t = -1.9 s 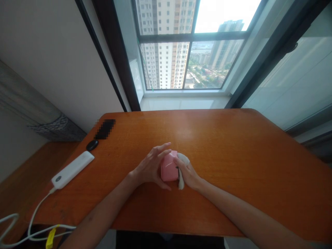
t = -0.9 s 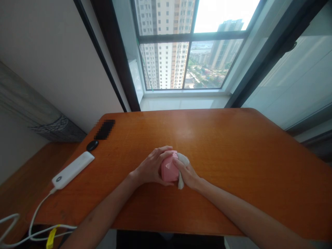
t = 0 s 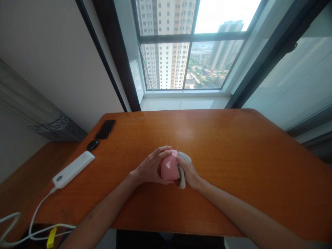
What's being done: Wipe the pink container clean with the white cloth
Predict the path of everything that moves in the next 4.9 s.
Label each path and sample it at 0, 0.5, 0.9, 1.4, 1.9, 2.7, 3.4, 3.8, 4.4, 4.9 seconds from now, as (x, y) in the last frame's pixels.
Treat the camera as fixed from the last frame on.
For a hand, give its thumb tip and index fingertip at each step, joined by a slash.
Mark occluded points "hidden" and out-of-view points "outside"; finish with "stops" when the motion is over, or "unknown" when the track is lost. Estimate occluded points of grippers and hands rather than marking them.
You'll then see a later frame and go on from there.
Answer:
pink faceted container: (170, 166) (165, 159) (165, 158) (165, 161) (171, 163) (173, 167) stops
white cloth: (183, 167) (196, 141) (176, 151) (178, 167) (183, 161) (185, 169) stops
left hand: (172, 185)/(172, 152) (171, 174)/(164, 145) (172, 171)/(164, 144) (171, 183)/(166, 148) (175, 179)/(173, 152) (176, 189)/(172, 151) (175, 187)/(174, 154) (176, 188)/(172, 151) (177, 186)/(174, 153) (175, 189)/(176, 156)
right hand: (176, 156)/(175, 164) (194, 146)/(186, 141) (175, 157)/(168, 150) (162, 175)/(169, 171) (173, 153)/(170, 157) (180, 153)/(176, 166) (180, 157)/(174, 167) (181, 153)/(176, 167) (181, 155)/(176, 168) (181, 152)/(176, 165)

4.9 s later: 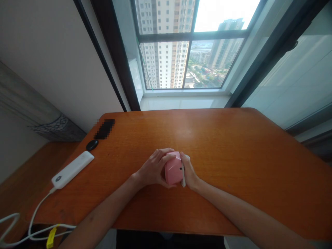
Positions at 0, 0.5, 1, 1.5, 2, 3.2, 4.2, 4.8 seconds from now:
left hand: (175, 188)/(175, 156) (174, 191)/(173, 152) (176, 185)/(174, 153) (174, 186)/(175, 156) (174, 189)/(172, 150) (174, 189)/(177, 163) (171, 192)/(178, 182) (169, 173)/(180, 181)

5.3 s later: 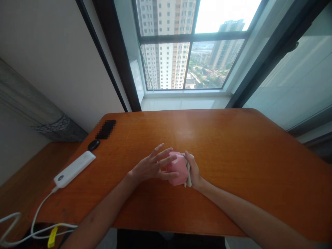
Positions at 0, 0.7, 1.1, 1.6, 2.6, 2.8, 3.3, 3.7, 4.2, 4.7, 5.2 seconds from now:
left hand: (167, 164)/(180, 175) (168, 169)/(178, 175) (168, 169)/(178, 174) (167, 168)/(176, 171) (173, 178)/(176, 166) (174, 179)/(176, 165) (175, 183)/(176, 163) (175, 186)/(175, 161) (174, 188)/(173, 157) (174, 192)/(173, 154) (174, 193)/(172, 153)

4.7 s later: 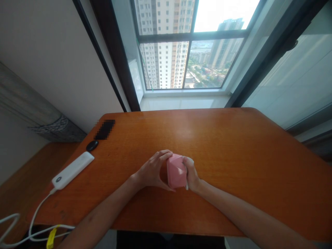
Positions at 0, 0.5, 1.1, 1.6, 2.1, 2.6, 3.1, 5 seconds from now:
left hand: (173, 192)/(172, 154) (173, 194)/(171, 154) (173, 194)/(173, 156) (176, 186)/(170, 162) (168, 177)/(163, 171) (166, 173)/(164, 172) (166, 171)/(174, 160) (174, 187)/(177, 161)
right hand: (182, 156)/(179, 168) (182, 156)/(180, 170) (181, 160)/(179, 173) (180, 163)/(179, 176) (179, 164)/(179, 178) (178, 174)/(180, 184) (180, 163)/(180, 177) (184, 151)/(180, 167)

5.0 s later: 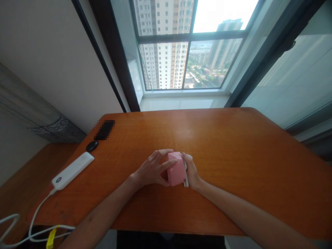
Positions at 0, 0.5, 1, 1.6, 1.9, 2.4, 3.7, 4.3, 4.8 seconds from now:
left hand: (173, 187)/(176, 161) (174, 190)/(174, 151) (173, 186)/(172, 149) (174, 186)/(173, 154) (175, 187)/(172, 154) (175, 182)/(171, 152) (172, 191)/(174, 153) (173, 189)/(174, 153) (172, 184)/(171, 149)

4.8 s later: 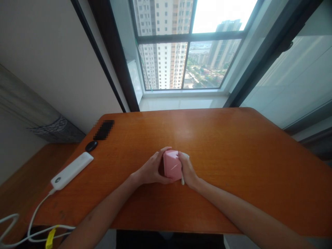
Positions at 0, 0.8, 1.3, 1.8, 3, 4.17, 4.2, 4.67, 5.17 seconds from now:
left hand: (172, 183)/(170, 148) (173, 184)/(175, 154) (174, 189)/(173, 151) (175, 180)/(170, 147) (176, 179)/(171, 150) stops

